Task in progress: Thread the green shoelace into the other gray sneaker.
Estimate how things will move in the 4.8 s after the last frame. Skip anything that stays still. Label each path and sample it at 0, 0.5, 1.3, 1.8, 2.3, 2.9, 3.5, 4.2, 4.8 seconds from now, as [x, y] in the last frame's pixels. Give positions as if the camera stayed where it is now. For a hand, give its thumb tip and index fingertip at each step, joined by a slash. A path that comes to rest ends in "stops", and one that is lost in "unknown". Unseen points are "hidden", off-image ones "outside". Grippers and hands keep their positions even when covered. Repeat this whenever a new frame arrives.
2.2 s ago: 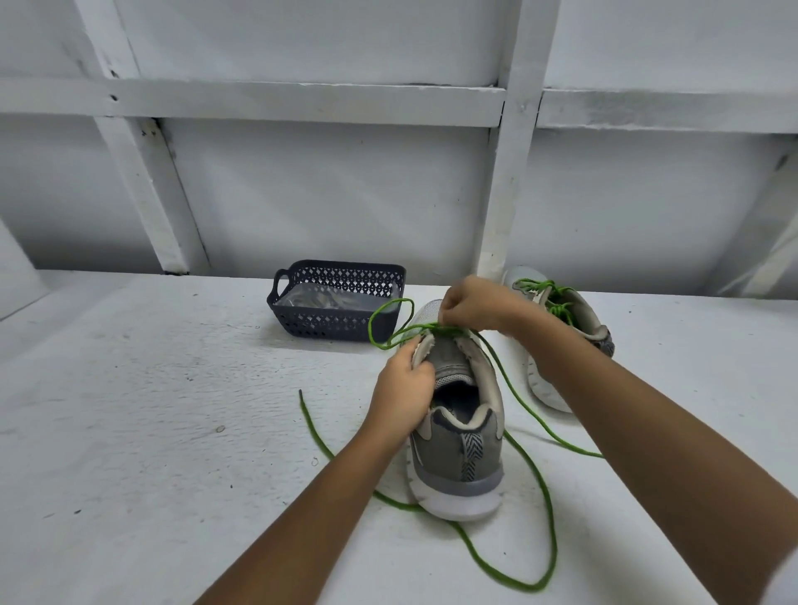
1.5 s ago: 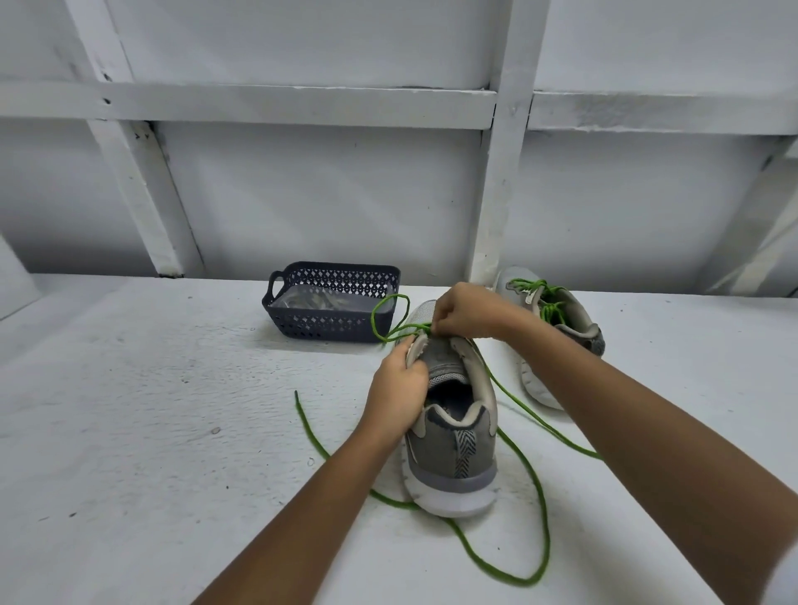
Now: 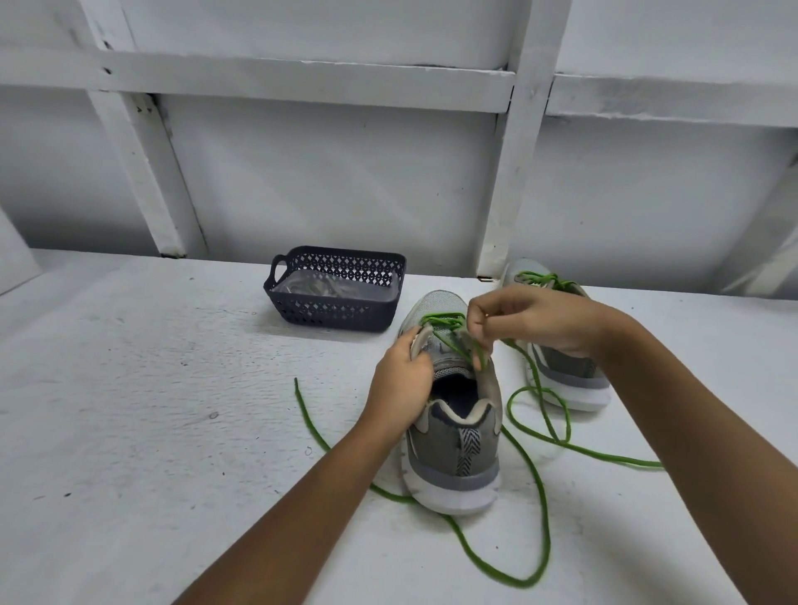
green shoelace: [449, 332] [449, 326] [451, 315] [443, 321] [440, 318] [442, 318] [464, 316] [462, 322] [461, 323]
left hand: [422, 351]/[429, 323] [431, 345]/[431, 324] [374, 216]/[388, 220] [427, 259]/[438, 277] [360, 234]/[373, 250] [397, 251]/[405, 261] [478, 316]/[447, 320] [450, 340]/[456, 337] [453, 331]/[457, 340]
right hand: [477, 337]/[476, 348] [454, 302]/[462, 310] [440, 270]/[417, 290] [433, 269]/[430, 281] [445, 278]/[442, 290] [452, 298]/[441, 303] [487, 304]/[479, 296] [467, 323]/[470, 315] [476, 305]/[461, 320]

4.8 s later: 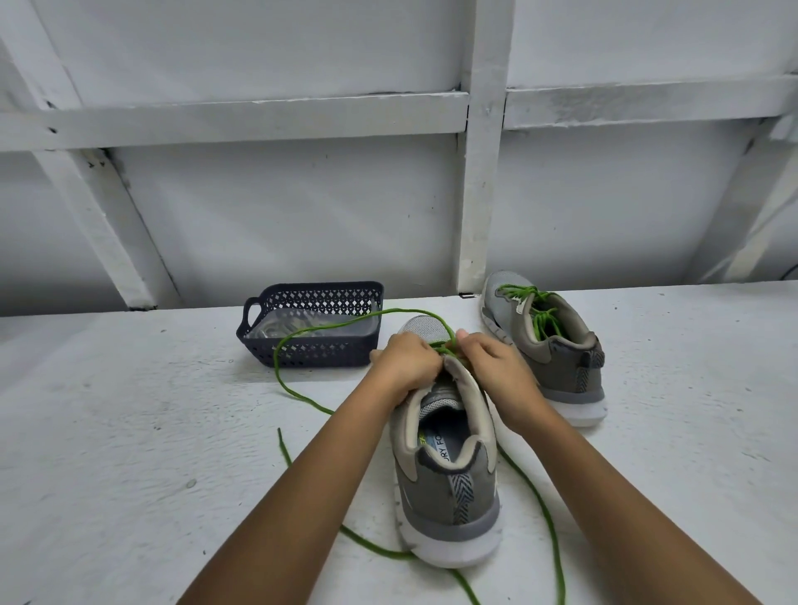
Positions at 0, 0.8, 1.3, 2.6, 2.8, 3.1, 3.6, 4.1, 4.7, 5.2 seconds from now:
green shoelace: [445, 348] [417, 363] [442, 351] [444, 352] [449, 350] [447, 351] [438, 372] [441, 358] [435, 360] [440, 355]
left hand: [438, 358]/[444, 366] [336, 345]/[346, 346] [434, 348]/[420, 353] [441, 367]/[431, 364] [437, 363]/[424, 352] [448, 375]/[447, 383] [446, 437]/[444, 439] [443, 372]/[431, 372] [445, 383]/[443, 393] [441, 376]/[442, 391]
right hand: [458, 329]/[444, 346] [455, 333]/[449, 345] [451, 338]/[444, 344] [460, 331]/[450, 346] [459, 334]/[449, 347] [465, 331]/[450, 344] [466, 333]/[456, 353] [464, 333]/[453, 352] [460, 357]/[448, 360] [466, 333]/[463, 349]

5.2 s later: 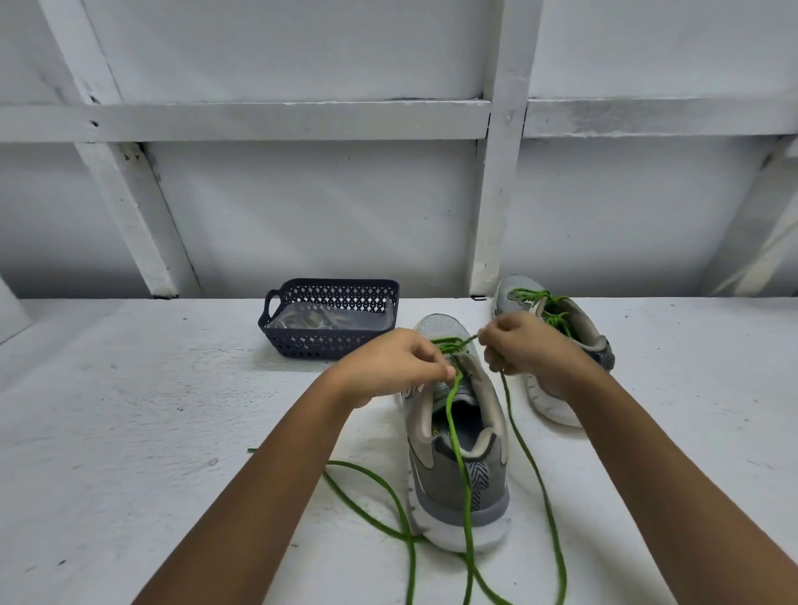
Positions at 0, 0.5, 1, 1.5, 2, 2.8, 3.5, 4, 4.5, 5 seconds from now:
green shoelace: [455, 352] [453, 337] [440, 356] [452, 352] [441, 354] [439, 351] [426, 347] stops
left hand: [456, 371]/[456, 385] [468, 345]/[479, 374] [349, 224]/[367, 225] [459, 344]/[470, 358] [366, 261]/[377, 266] [414, 329]/[422, 330] [412, 353]/[414, 345] [418, 346]/[417, 343] [422, 346]/[421, 348] [423, 352]/[434, 369]
right hand: [480, 332]/[477, 347] [427, 254]/[419, 255] [410, 291]/[382, 315] [431, 244]/[418, 236] [414, 319]/[397, 328] [425, 288]/[428, 315] [432, 358]/[442, 366] [435, 361]/[442, 368] [435, 360]/[437, 367] [434, 354]/[437, 365]

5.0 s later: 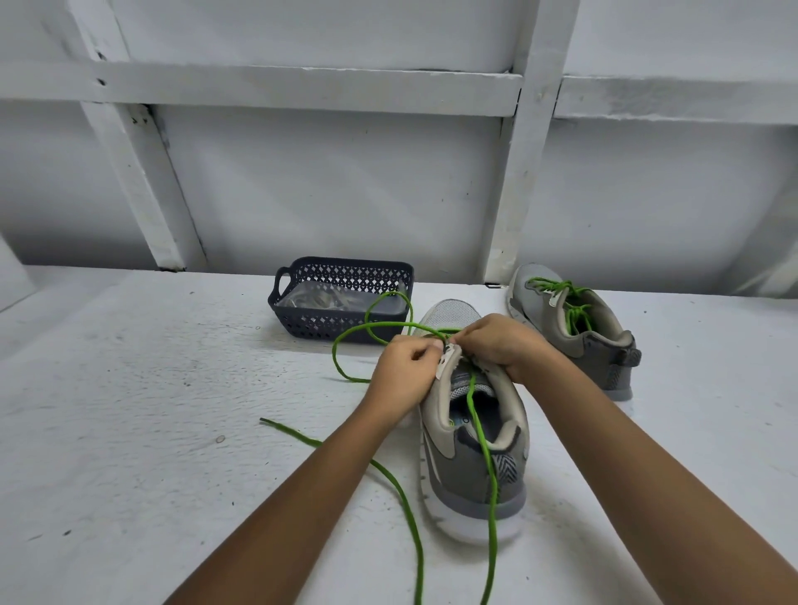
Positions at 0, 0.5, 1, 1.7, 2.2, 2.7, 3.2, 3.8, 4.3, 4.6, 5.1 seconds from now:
green shoelace: [446, 334] [457, 336] [466, 344] [453, 339] [471, 353] [454, 346] [470, 353] [455, 348] [457, 340] [480, 331] [481, 334]
left hand: [439, 338]/[449, 356] [441, 376]/[434, 332] [435, 374]/[434, 332] [436, 375]/[434, 331] [435, 373]/[434, 332] [435, 374]/[437, 334] [436, 372]/[436, 332] [437, 378]/[441, 338] [445, 370]/[444, 337] [489, 341]/[496, 346] [401, 227]/[420, 253]
right hand: [449, 340]/[451, 352] [482, 322]/[477, 323] [533, 324]/[542, 334] [454, 333]/[460, 338] [525, 323]/[543, 328] [450, 348]/[466, 349] [483, 355]/[498, 365] [455, 344]/[457, 331] [456, 320]/[471, 342] [463, 229]/[451, 239] [457, 267]/[424, 290]

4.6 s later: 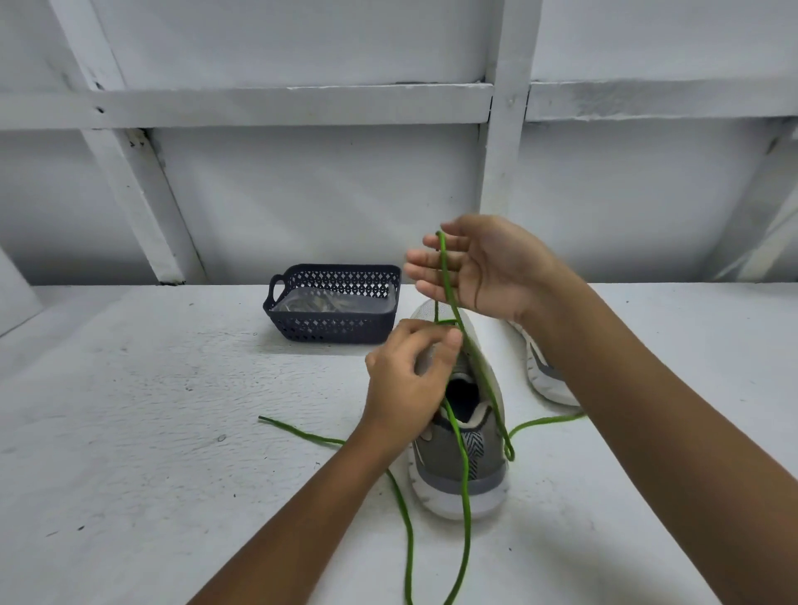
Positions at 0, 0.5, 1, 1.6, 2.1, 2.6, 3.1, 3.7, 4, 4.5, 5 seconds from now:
left hand: [461, 329]/[471, 335] [380, 230]/[397, 253] [470, 326]/[475, 333] [425, 244]/[427, 257] [482, 333]/[461, 358] [448, 351]/[451, 344] [448, 351]/[462, 337] [466, 344]/[465, 342] [452, 342]/[467, 355] [450, 325]/[446, 330] [354, 294]/[361, 301]
right hand: [435, 229]/[425, 238] [434, 264]/[403, 287] [449, 214]/[442, 217] [440, 290]/[427, 290] [482, 313]/[480, 312] [469, 323]/[476, 317] [464, 325]/[471, 319] [463, 328]/[467, 328] [465, 330]/[465, 334] [457, 330]/[456, 332] [459, 329]/[454, 340]

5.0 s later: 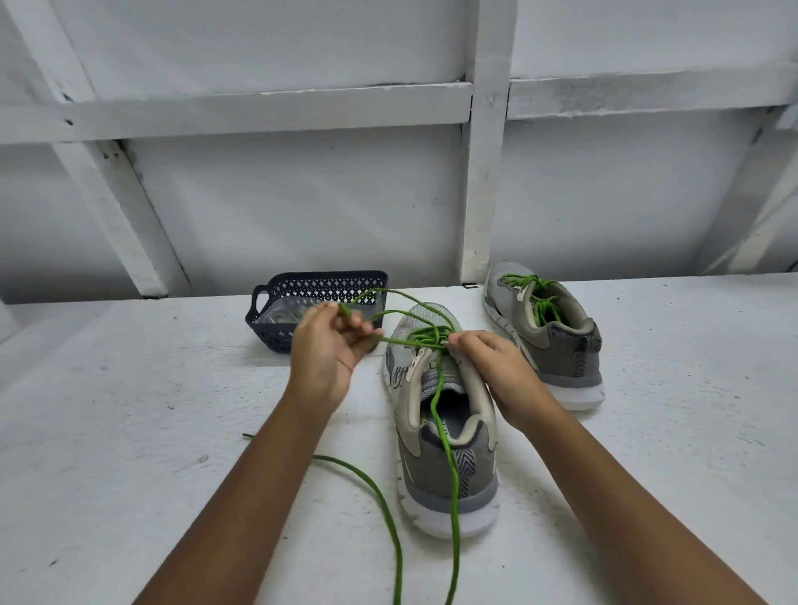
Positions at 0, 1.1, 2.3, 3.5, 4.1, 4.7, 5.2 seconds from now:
green shoelace: [433, 341] [434, 341] [440, 342] [431, 361] [430, 400] [412, 393] [392, 349]
left hand: [335, 304]/[342, 311] [417, 324]/[421, 338] [438, 343]/[438, 350] [422, 363]/[423, 376] [451, 377]/[412, 403] [415, 294]/[414, 303] [431, 298]/[448, 345]
right hand: [446, 336]/[441, 347] [449, 335]/[443, 348] [450, 333]/[442, 344] [442, 354]/[423, 343] [468, 384]/[460, 400] [422, 355]/[414, 372] [439, 213]/[427, 237]

